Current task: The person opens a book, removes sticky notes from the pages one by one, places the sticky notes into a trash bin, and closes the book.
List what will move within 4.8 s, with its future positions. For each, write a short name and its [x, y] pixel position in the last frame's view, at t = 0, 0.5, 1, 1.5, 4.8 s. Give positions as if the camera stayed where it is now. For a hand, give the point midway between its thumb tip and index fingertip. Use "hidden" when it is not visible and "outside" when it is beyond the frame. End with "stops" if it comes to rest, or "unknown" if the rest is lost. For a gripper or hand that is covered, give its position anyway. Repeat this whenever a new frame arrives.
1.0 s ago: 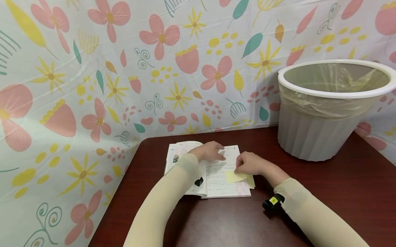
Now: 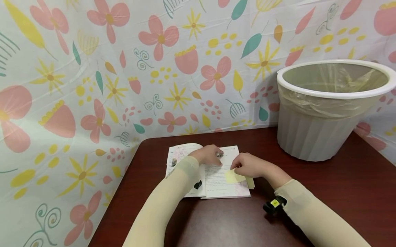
right hand: [240, 171] [239, 171] [237, 175] [237, 182] unknown

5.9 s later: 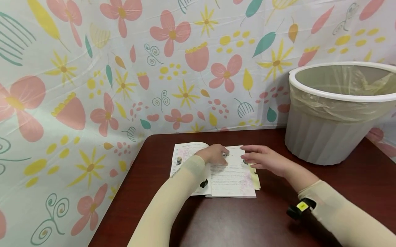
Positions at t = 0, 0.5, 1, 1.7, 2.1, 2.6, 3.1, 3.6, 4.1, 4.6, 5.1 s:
left hand: [235, 158] [235, 158] [235, 158] [234, 145] [229, 151] [216, 167] [202, 170] [187, 170] [183, 169] [191, 168] [204, 167]
right hand: [249, 151] [250, 158] [254, 156] [259, 152] [256, 148] [239, 142] [215, 154] [201, 180] [201, 195] [203, 197] [211, 188]

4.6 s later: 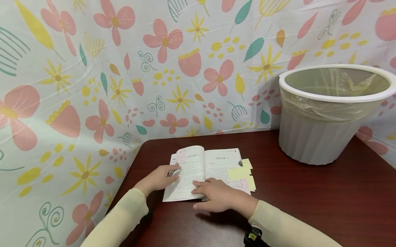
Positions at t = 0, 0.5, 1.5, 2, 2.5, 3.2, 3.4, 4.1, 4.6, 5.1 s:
left hand: [187, 172] [199, 169] [217, 141] [233, 149] [236, 160] stops
right hand: [199, 200] [206, 190] [238, 166] [243, 165] [245, 164] [248, 169] [248, 170] [247, 170] [244, 169] [242, 170]

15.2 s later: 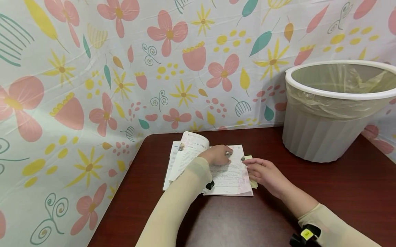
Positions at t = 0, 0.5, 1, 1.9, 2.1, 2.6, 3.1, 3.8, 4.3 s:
left hand: [239, 157] [239, 157] [239, 144] [217, 156] [213, 162] [203, 165] [184, 168] [179, 163] [201, 160]
right hand: [251, 164] [254, 161] [255, 158] [246, 147] [238, 145] [212, 157] [198, 180] [199, 193] [203, 190]

